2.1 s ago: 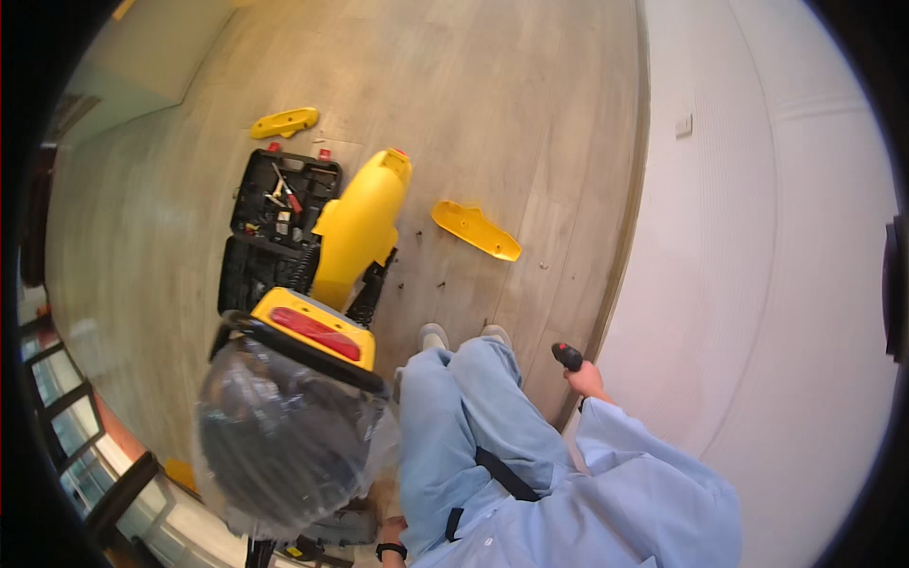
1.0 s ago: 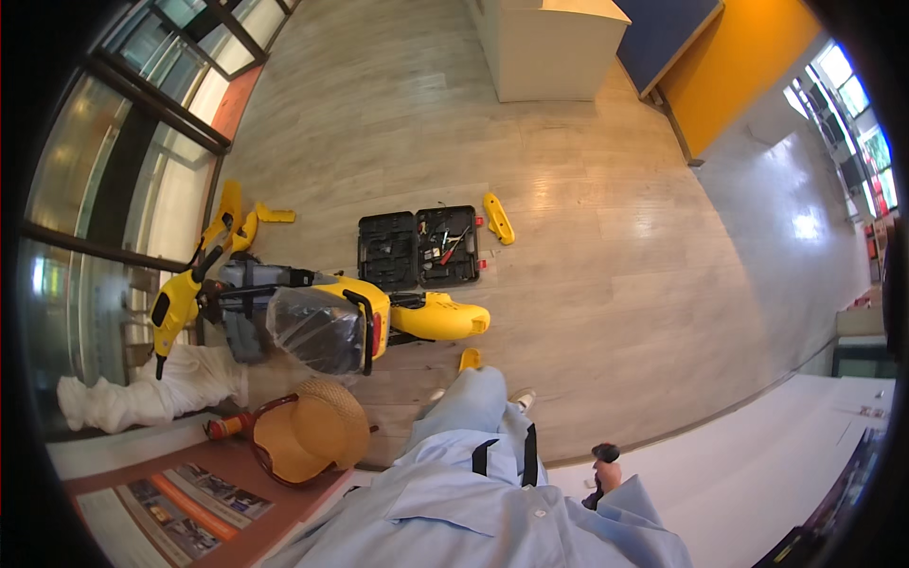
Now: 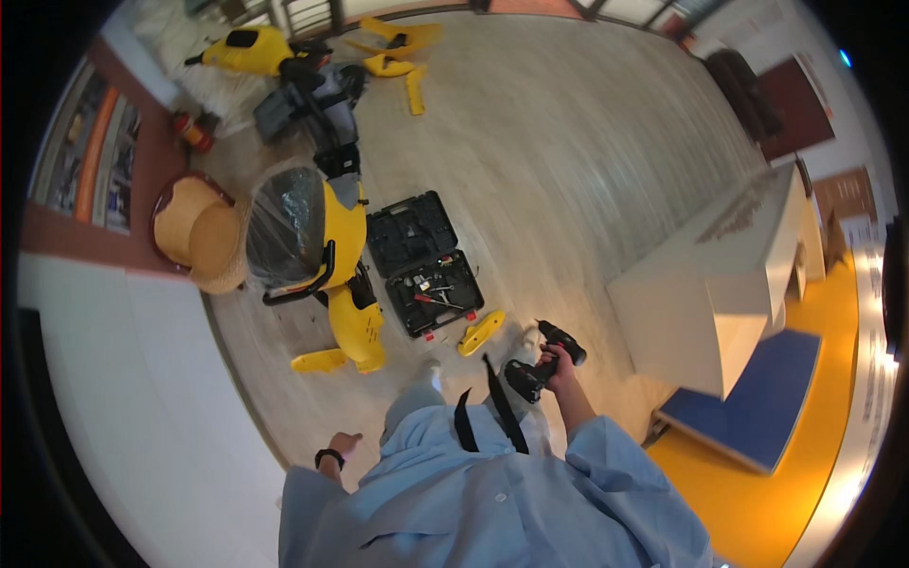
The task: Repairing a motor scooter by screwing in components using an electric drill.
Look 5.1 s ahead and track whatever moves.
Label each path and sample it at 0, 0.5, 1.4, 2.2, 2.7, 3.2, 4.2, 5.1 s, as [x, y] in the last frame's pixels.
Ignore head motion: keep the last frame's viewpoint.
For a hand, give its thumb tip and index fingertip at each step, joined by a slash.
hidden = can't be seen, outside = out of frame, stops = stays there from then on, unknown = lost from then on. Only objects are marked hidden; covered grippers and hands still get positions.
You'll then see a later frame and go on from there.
black cordless drill: [550, 358] [510, 289] [499, 247] [500, 239] [499, 241] [496, 241] [494, 227] [527, 248]
small black screw: hidden hidden hidden hidden hidden hidden [435, 194] [362, 298]
left hand: [362, 438]/[355, 447] [441, 364]/[436, 384] [421, 244]/[418, 243] [418, 240]/[412, 239] [408, 255]/[403, 254] [406, 245]/[401, 245] [434, 196]/[432, 195] [382, 309]/[348, 293]
right hand: [547, 347]/[542, 348] [498, 295]/[501, 296] [491, 253]/[491, 254] [493, 245]/[493, 248] [492, 247]/[493, 251] [489, 247]/[490, 251] [487, 233]/[485, 236] [533, 280]/[506, 261]

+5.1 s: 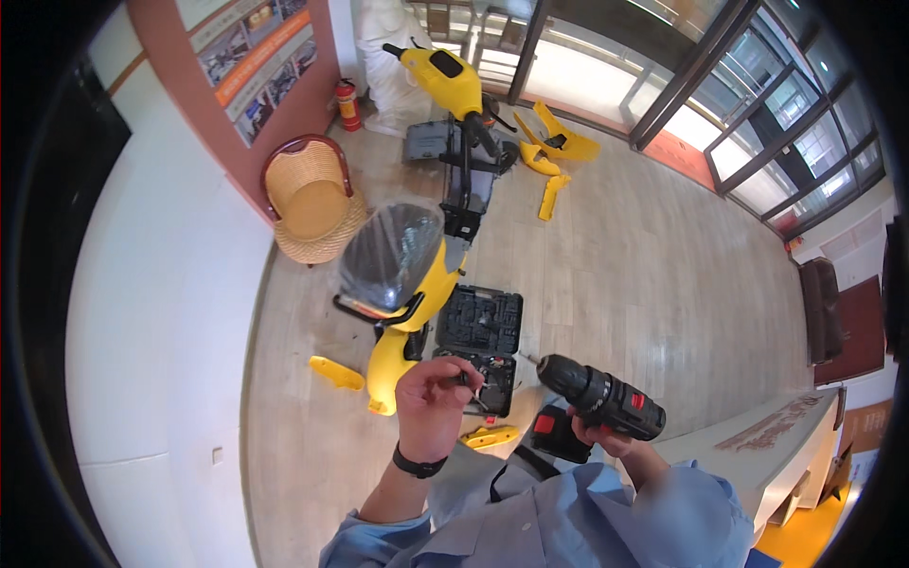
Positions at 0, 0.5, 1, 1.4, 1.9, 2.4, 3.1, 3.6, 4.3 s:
black cordless drill: [596, 403] [534, 533] outside outside [227, 541] [177, 415] [281, 202] [341, 163] [392, 150]
small black screw: [462, 379] outside outside outside [168, 494] [142, 341] [314, 148] [382, 126] [426, 119]
left hand: [472, 397]/[453, 368] outside outside outside [166, 493]/[168, 494] [139, 339]/[142, 340] [314, 146]/[314, 154] [380, 121]/[384, 128] [423, 116]/[427, 120]
right hand: [588, 430]/[574, 404] [528, 556]/[526, 540] outside outside [239, 550]/[225, 533] [182, 423]/[178, 400] [273, 214]/[291, 203] [335, 168]/[349, 166] [391, 154]/[402, 152]

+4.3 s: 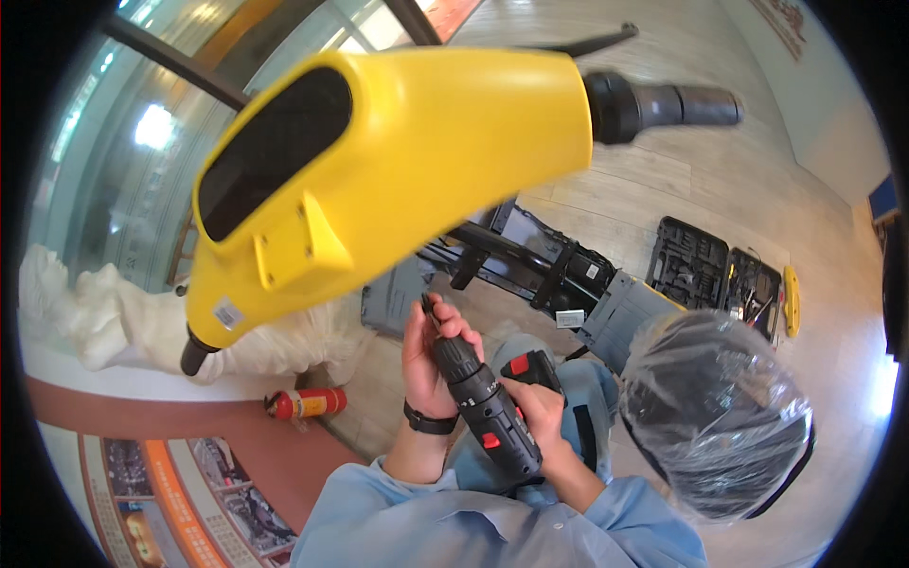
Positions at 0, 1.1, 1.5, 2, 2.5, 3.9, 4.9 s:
black cordless drill: [487, 406] [478, 346] [473, 348] [474, 342] [467, 355] stops
small black screw: [426, 302] [400, 238] [399, 244] [399, 238] [399, 247] stops
left hand: [410, 310]/[430, 301] [389, 251]/[416, 234] [378, 252]/[407, 235] [383, 249]/[406, 235] [396, 309]/[446, 277] [436, 331]/[471, 291] [435, 328]/[473, 283]
right hand: [496, 410]/[499, 382] [478, 354]/[487, 328] [471, 356]/[481, 330] [469, 353]/[481, 327] [464, 356]/[477, 327] [466, 353]/[485, 315] [467, 349]/[480, 316]

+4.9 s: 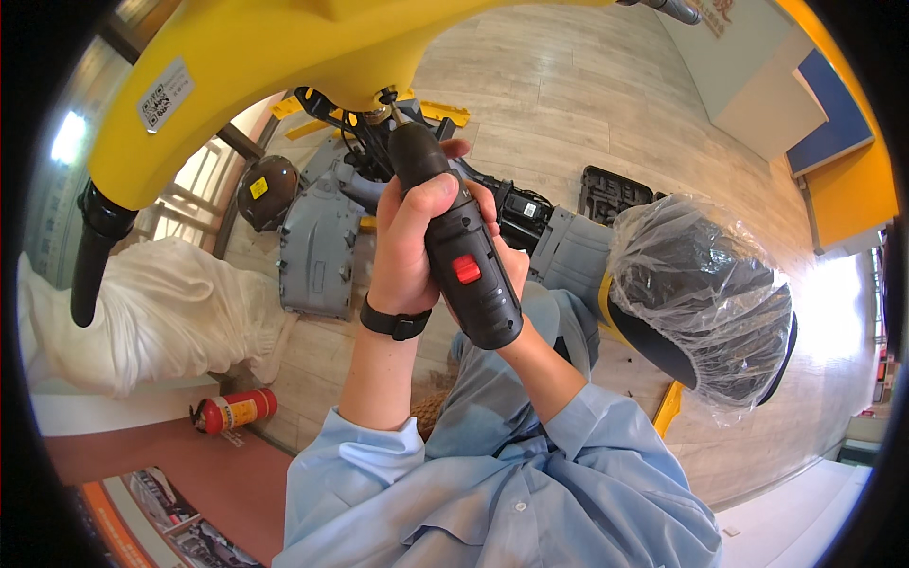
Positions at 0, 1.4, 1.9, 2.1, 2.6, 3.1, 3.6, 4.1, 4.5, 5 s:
black cordless drill: [459, 241] [456, 232] [458, 228] [459, 228] [551, 321] [585, 390] [624, 460] [676, 497] [682, 500] [662, 469]
left hand: [445, 173]/[466, 147] [442, 170]/[463, 144] [425, 164]/[466, 137] [415, 156]/[448, 135] [433, 98]/[390, 66] [426, 91]/[397, 60] [412, 86]/[359, 44] [416, 157]/[376, 125] [524, 279]/[508, 291] [544, 324]/[539, 322]
right hand: [443, 257]/[456, 214] [432, 253]/[454, 227] [471, 234]/[471, 216] [476, 234]/[473, 206] [530, 334]/[541, 310] [563, 415]/[575, 399] [600, 477]/[610, 465] [654, 508]/[665, 494] [670, 504]/[675, 492] [654, 468]/[655, 464]

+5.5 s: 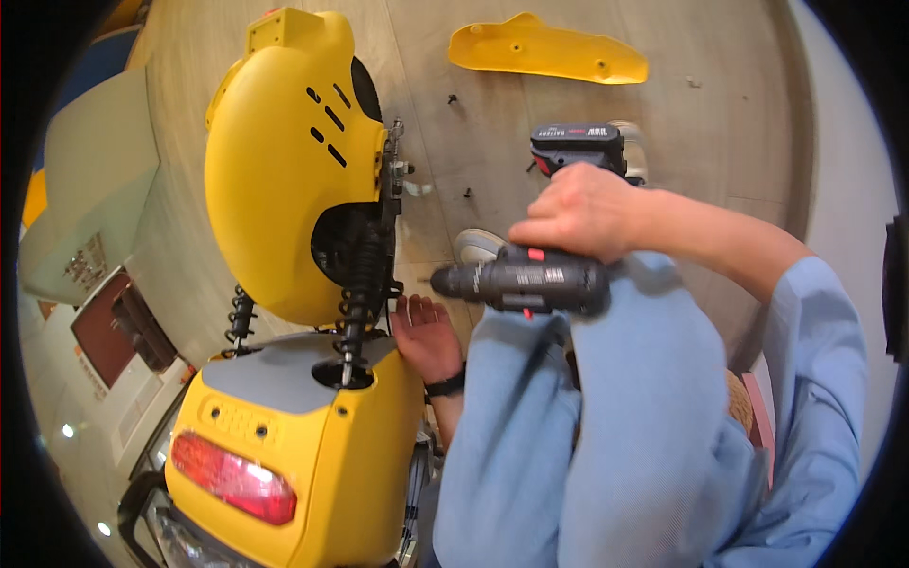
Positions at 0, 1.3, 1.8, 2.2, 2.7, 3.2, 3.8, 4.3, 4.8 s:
black cordless drill: [547, 263] [462, 308] [466, 304] [472, 300] [463, 306] [459, 309] [468, 303] [475, 298] [477, 298]
left hand: [389, 316]/[401, 297] [378, 334]/[396, 304] [382, 332]/[398, 301] [387, 329]/[402, 298] [385, 332]/[397, 300] [381, 336]/[393, 304] [389, 330]/[402, 298] [401, 325]/[399, 300] [400, 327]/[386, 309]
right hand: [555, 249]/[528, 235] [459, 289]/[450, 280] [461, 283]/[451, 275] [466, 282]/[457, 272] [459, 289]/[449, 280] [455, 291]/[443, 283] [464, 286]/[455, 277] [470, 284]/[463, 273] [471, 283]/[463, 273]

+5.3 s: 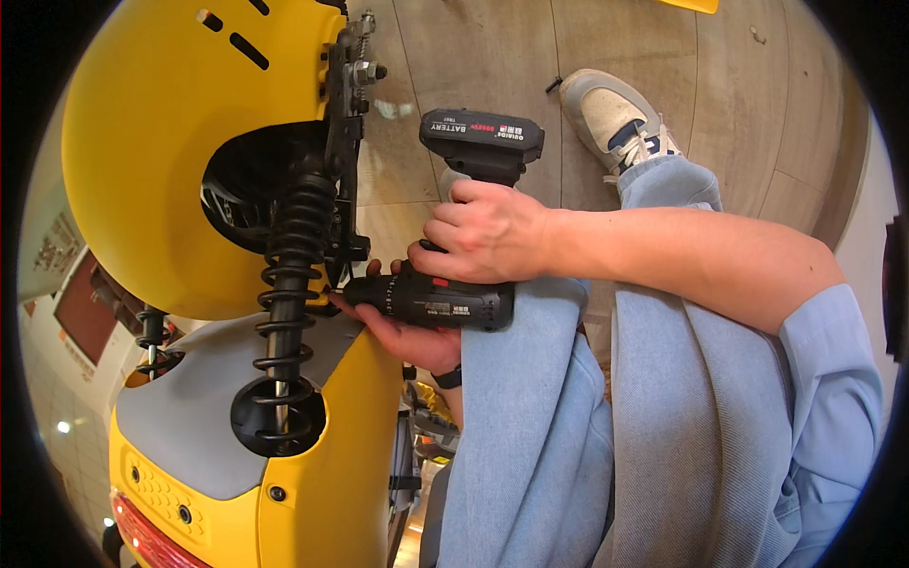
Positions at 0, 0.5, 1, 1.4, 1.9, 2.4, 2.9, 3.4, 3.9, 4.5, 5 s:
black cordless drill: [450, 280] [458, 280] [443, 274] [446, 278] [445, 277] [443, 283] [443, 278] [440, 280] [439, 294] stops
left hand: [353, 313]/[337, 285] [347, 313]/[360, 271] [345, 307]/[366, 272] [350, 302]/[365, 271] [349, 303]/[358, 269] [351, 304]/[358, 273] [347, 307]/[353, 272] [346, 308]/[358, 276] [345, 314]/[363, 281] [346, 316]/[359, 278] [346, 319]/[355, 277]
right hand: [444, 260]/[432, 249] [453, 253]/[439, 246] [442, 251]/[433, 242] [445, 255]/[431, 246] [441, 258]/[428, 246] [442, 265]/[429, 254] [449, 262]/[427, 252] [443, 270]/[426, 256] [445, 281]/[430, 265] [444, 280]/[433, 267] [446, 272]/[429, 263]

